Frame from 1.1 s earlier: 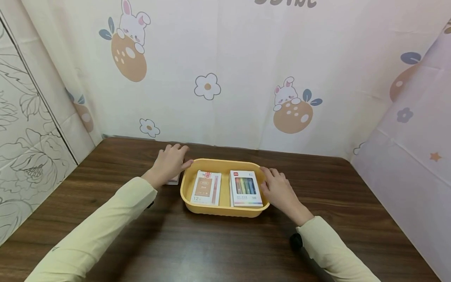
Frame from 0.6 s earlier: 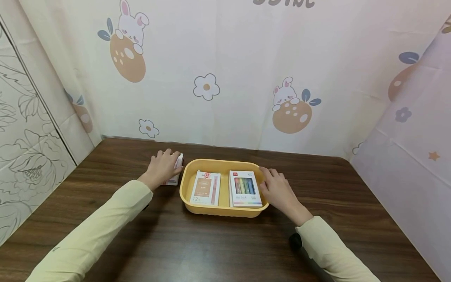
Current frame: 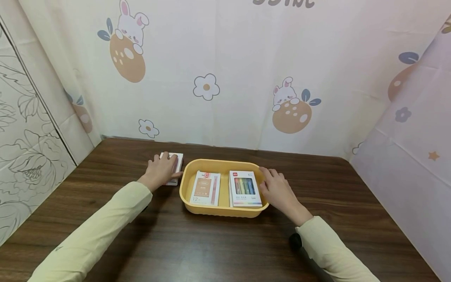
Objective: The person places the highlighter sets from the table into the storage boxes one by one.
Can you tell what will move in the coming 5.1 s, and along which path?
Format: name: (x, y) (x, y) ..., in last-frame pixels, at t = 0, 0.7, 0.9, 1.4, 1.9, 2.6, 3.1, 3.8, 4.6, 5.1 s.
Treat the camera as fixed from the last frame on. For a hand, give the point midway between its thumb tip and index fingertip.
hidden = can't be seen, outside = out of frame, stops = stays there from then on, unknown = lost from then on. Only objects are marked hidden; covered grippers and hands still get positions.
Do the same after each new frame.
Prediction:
white and pink highlighter box: (168, 168) (168, 168) (168, 168) (168, 168) (167, 168) (164, 162) (168, 159) (180, 161) (197, 169) (204, 175)
left hand: (184, 166) (184, 166) (184, 167) (184, 167) (183, 166) (180, 160) (183, 158) (197, 160) (219, 171) (223, 176)

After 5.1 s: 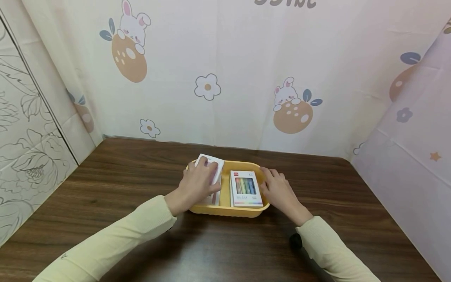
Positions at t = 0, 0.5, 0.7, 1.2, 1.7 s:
left hand: (224, 176) (224, 182) stops

